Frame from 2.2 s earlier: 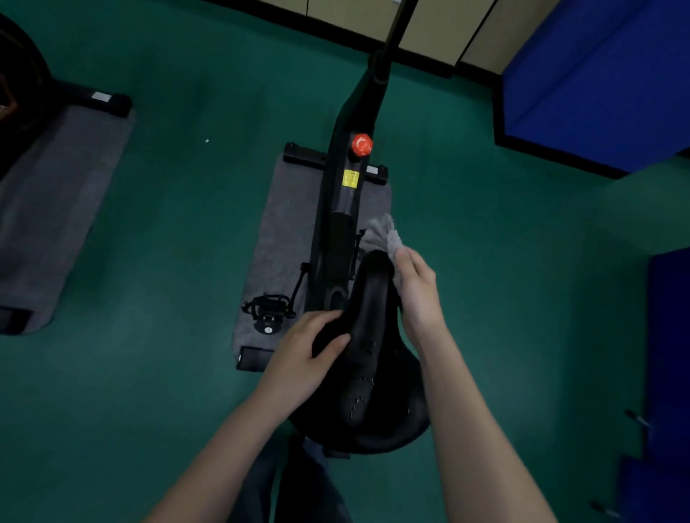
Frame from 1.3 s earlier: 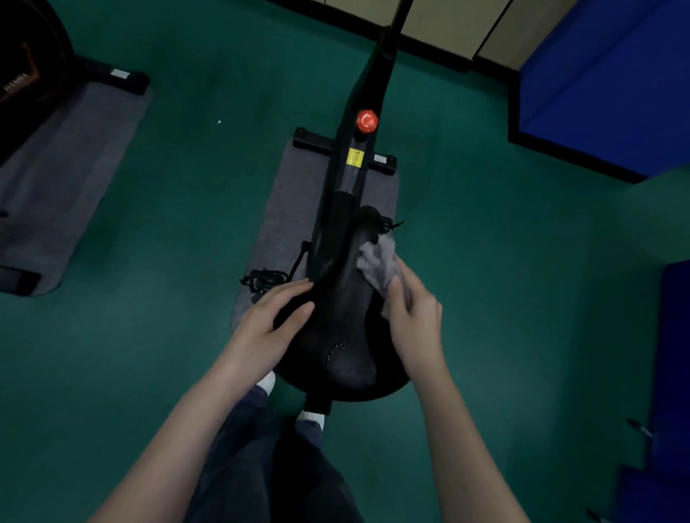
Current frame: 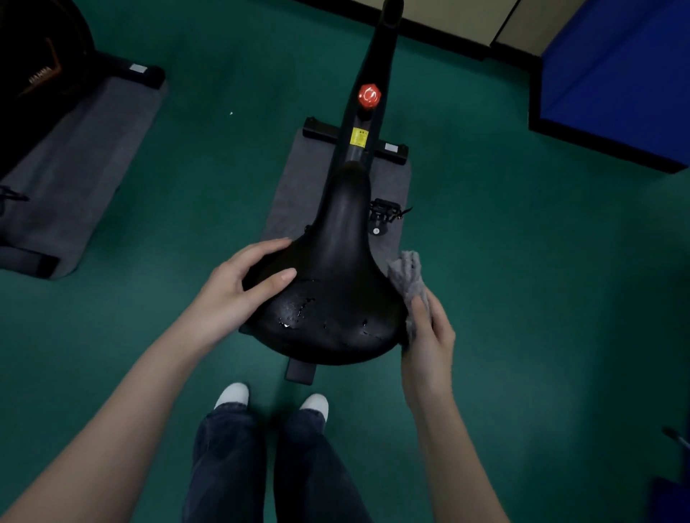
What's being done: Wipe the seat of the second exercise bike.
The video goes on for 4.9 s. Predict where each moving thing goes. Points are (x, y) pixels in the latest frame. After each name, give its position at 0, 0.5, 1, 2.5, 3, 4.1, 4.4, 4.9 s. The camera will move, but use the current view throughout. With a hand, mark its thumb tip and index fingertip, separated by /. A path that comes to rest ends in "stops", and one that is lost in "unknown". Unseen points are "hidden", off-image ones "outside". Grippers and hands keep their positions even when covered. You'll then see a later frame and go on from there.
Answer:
gray cleaning rag: (409, 283) (413, 336) (332, 310) (294, 282) (268, 291) (229, 315) (241, 349) (222, 325)
left hand: (294, 274)/(297, 243) (285, 297)/(294, 242) (254, 354)/(290, 241) (249, 344)/(273, 246) (246, 341)/(253, 253) (320, 357)/(280, 337) (324, 351)/(295, 341) (311, 352)/(262, 324)
right hand: (411, 298)/(406, 280) (399, 345)/(418, 331) (314, 339)/(331, 312) (286, 309)/(298, 284) (272, 320)/(276, 289) (247, 322)/(227, 312) (254, 352)/(244, 347) (234, 330)/(220, 324)

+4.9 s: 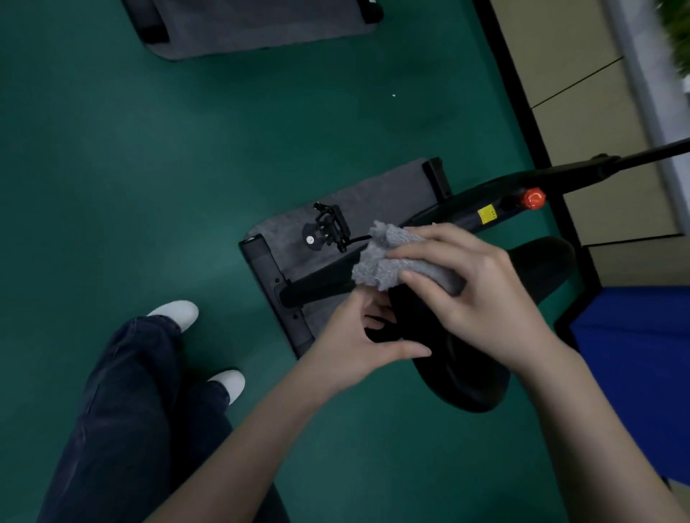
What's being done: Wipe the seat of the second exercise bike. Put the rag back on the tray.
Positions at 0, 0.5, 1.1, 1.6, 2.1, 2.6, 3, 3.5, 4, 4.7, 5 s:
gray cleaning rag: (394, 257) (467, 233) (653, 388) outside outside outside outside outside outside outside outside
left hand: (428, 351)/(405, 287) (415, 327)/(393, 277) (569, 334)/(588, 339) outside outside outside outside outside outside outside outside
right hand: (402, 271)/(391, 253) (474, 249)/(473, 235) (628, 409)/(679, 388) outside outside outside outside outside outside outside outside

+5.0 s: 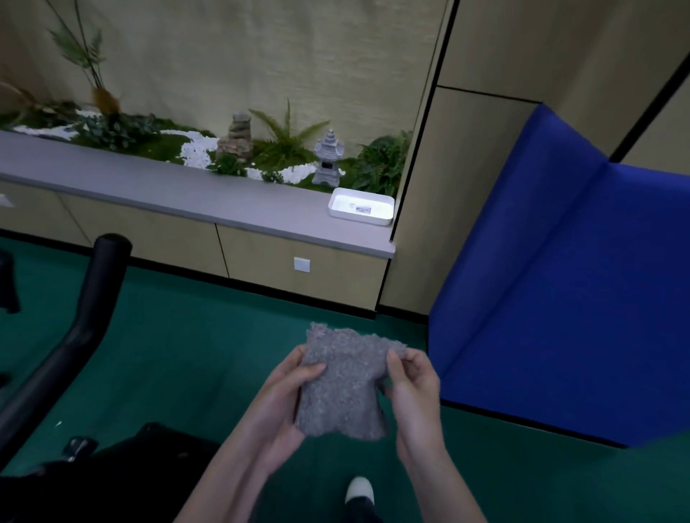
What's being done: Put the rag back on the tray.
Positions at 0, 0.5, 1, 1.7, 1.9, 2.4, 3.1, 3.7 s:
gray cleaning rag: (345, 382) (373, 268) (365, 206) (332, 167) (338, 163) (356, 159) (360, 195) (356, 207)
left hand: (334, 367)/(338, 345) (366, 261)/(367, 254) (364, 192)/(371, 202) (325, 151)/(335, 159) (329, 151)/(335, 157) (344, 150)/(347, 147) (349, 192)/(352, 186) (351, 213)/(353, 202)
right hand: (389, 351)/(382, 359) (398, 243)/(398, 244) (376, 180)/(373, 177) (344, 150)/(336, 160) (349, 151)/(345, 155) (369, 155)/(368, 156) (368, 196)/(370, 195) (361, 210)/(363, 202)

